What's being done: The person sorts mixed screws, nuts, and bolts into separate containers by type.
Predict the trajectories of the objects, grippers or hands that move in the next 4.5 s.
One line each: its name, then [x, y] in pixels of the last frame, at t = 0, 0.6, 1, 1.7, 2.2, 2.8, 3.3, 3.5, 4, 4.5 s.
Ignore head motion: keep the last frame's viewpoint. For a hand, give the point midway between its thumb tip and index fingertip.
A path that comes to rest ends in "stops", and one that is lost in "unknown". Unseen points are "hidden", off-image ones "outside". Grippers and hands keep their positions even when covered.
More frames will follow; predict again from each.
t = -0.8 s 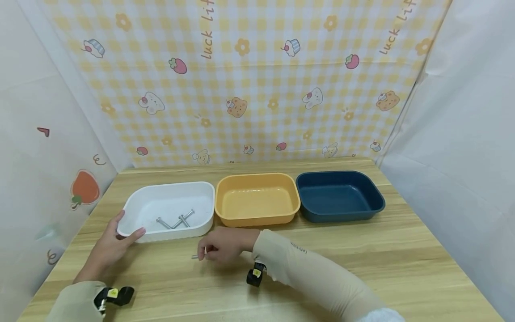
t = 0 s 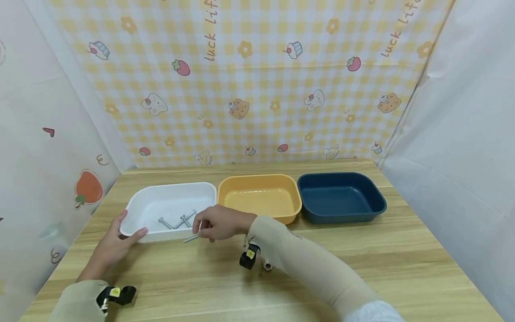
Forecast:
silver bolt: [192, 238] [189, 216] [187, 219] [184, 209] [184, 202] hidden hidden hidden hidden [185, 220]
right hand: [193, 237] [190, 218] [188, 214] [179, 198] [177, 204] [175, 214] [177, 218] [177, 216] [175, 208] [189, 198]

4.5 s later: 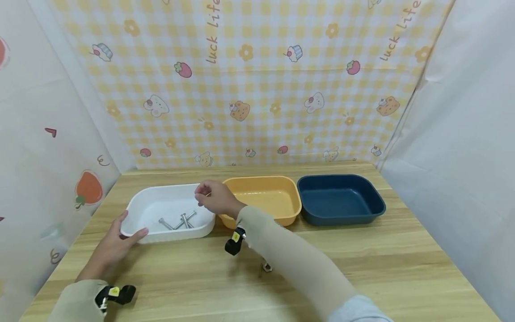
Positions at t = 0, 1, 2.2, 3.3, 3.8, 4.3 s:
left hand: [128, 222] [142, 202] [228, 226] stops
right hand: [190, 198] [234, 199] [253, 253] [258, 258] [257, 258] [256, 251]

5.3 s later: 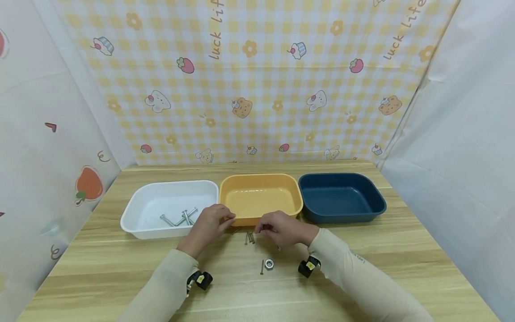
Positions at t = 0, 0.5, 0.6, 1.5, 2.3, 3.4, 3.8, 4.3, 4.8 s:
medium hex nut: [257, 234] [256, 219] [256, 217] [259, 203] [265, 204] [268, 201] stops
right hand: [255, 236] [251, 220] [251, 217] [254, 205] [261, 204] [267, 201] [268, 195] [264, 193] [265, 208]

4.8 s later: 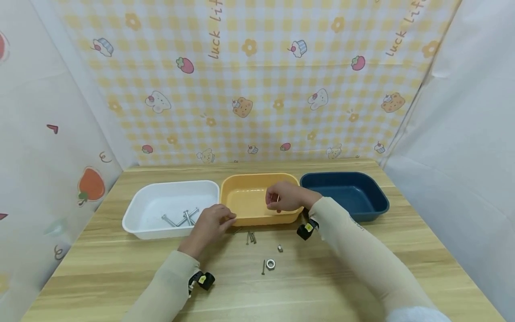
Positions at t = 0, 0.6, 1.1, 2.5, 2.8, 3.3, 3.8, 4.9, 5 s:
small silver nut: [280, 248] [280, 248] hidden [274, 234] [272, 225] [267, 209] [264, 202] stops
right hand: [265, 208] [267, 236] [272, 252] [271, 236] [270, 227] [264, 211] [263, 203] stops

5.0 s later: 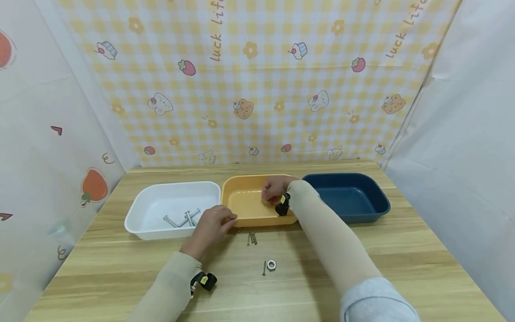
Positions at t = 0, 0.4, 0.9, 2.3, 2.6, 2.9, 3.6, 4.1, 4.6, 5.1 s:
large silver hex nut: [271, 265] [271, 265] [271, 265] [271, 265] [271, 265] [271, 265] [271, 265] [269, 262] [268, 260] [266, 243]
right hand: [262, 201] [261, 203] [264, 201] [264, 218] [264, 236] [265, 253] [269, 271] [267, 267] [267, 266] [265, 246]

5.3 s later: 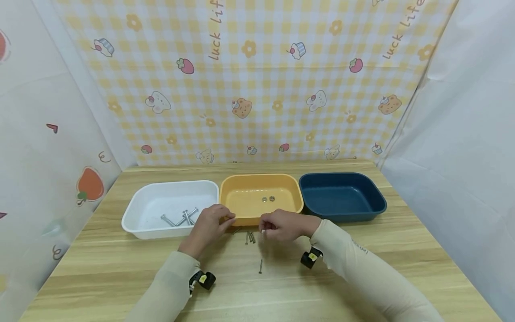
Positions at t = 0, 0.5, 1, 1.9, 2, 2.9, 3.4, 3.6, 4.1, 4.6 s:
large silver hex nut: [263, 231] [261, 209] [261, 199] [265, 199] [267, 200] [271, 206] stops
left hand: [231, 221] [231, 222] [231, 222] [231, 222] [231, 222] [231, 222] [232, 221] [232, 221] [232, 221] [237, 212]
right hand: [260, 235] [256, 215] [255, 200] [262, 198] [264, 200] [268, 206] [269, 199] [271, 191] [298, 178] [345, 169]

